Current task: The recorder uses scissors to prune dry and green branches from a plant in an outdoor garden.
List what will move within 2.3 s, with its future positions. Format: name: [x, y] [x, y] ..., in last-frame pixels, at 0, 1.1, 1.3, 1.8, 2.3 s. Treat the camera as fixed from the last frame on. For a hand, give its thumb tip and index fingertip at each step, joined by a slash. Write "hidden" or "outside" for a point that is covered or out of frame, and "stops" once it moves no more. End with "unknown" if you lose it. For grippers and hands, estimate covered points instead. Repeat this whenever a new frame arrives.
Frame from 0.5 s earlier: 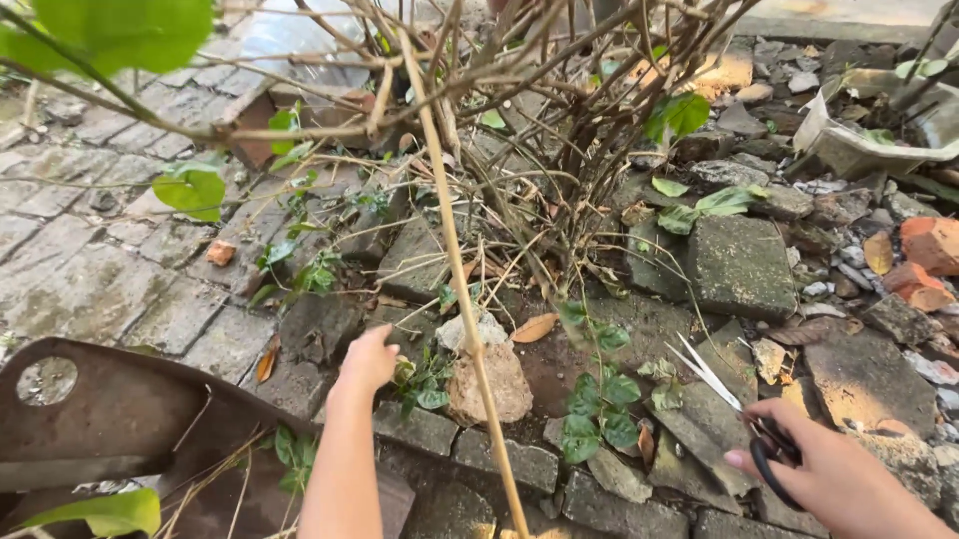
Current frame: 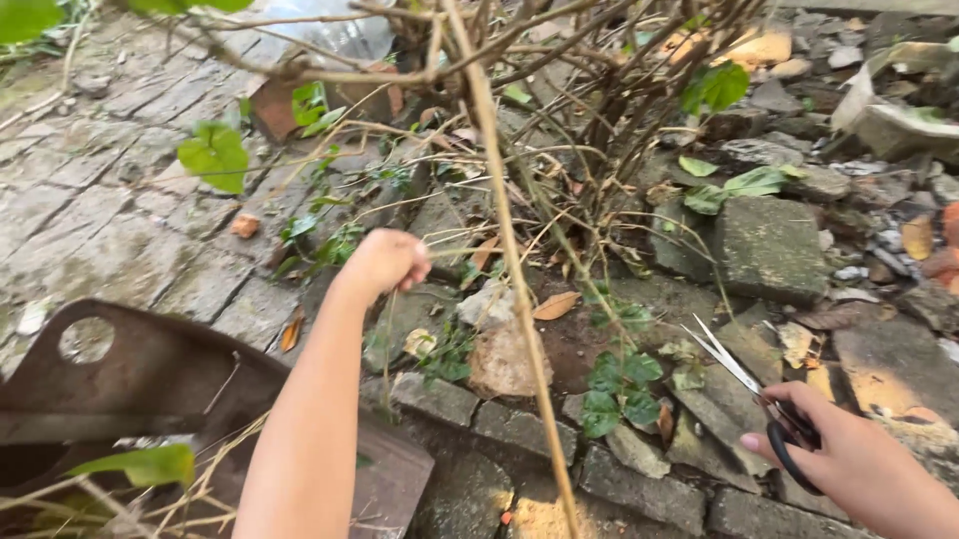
black-handled scissors: [760, 395] [529, 313] [509, 308] [499, 300] [504, 297]
thin branch with dark green leaves: [390, 314] [432, 359] [427, 362] [437, 378] [420, 404]
left hand: [422, 251]/[424, 268] [424, 287]/[437, 298] [422, 281]/[434, 287] [433, 295]/[447, 299] [431, 318]/[438, 309]
right hand: [744, 439]/[772, 414] [503, 326]/[520, 334] [487, 315]/[499, 330] [479, 280]/[490, 321] [496, 318]/[528, 312]

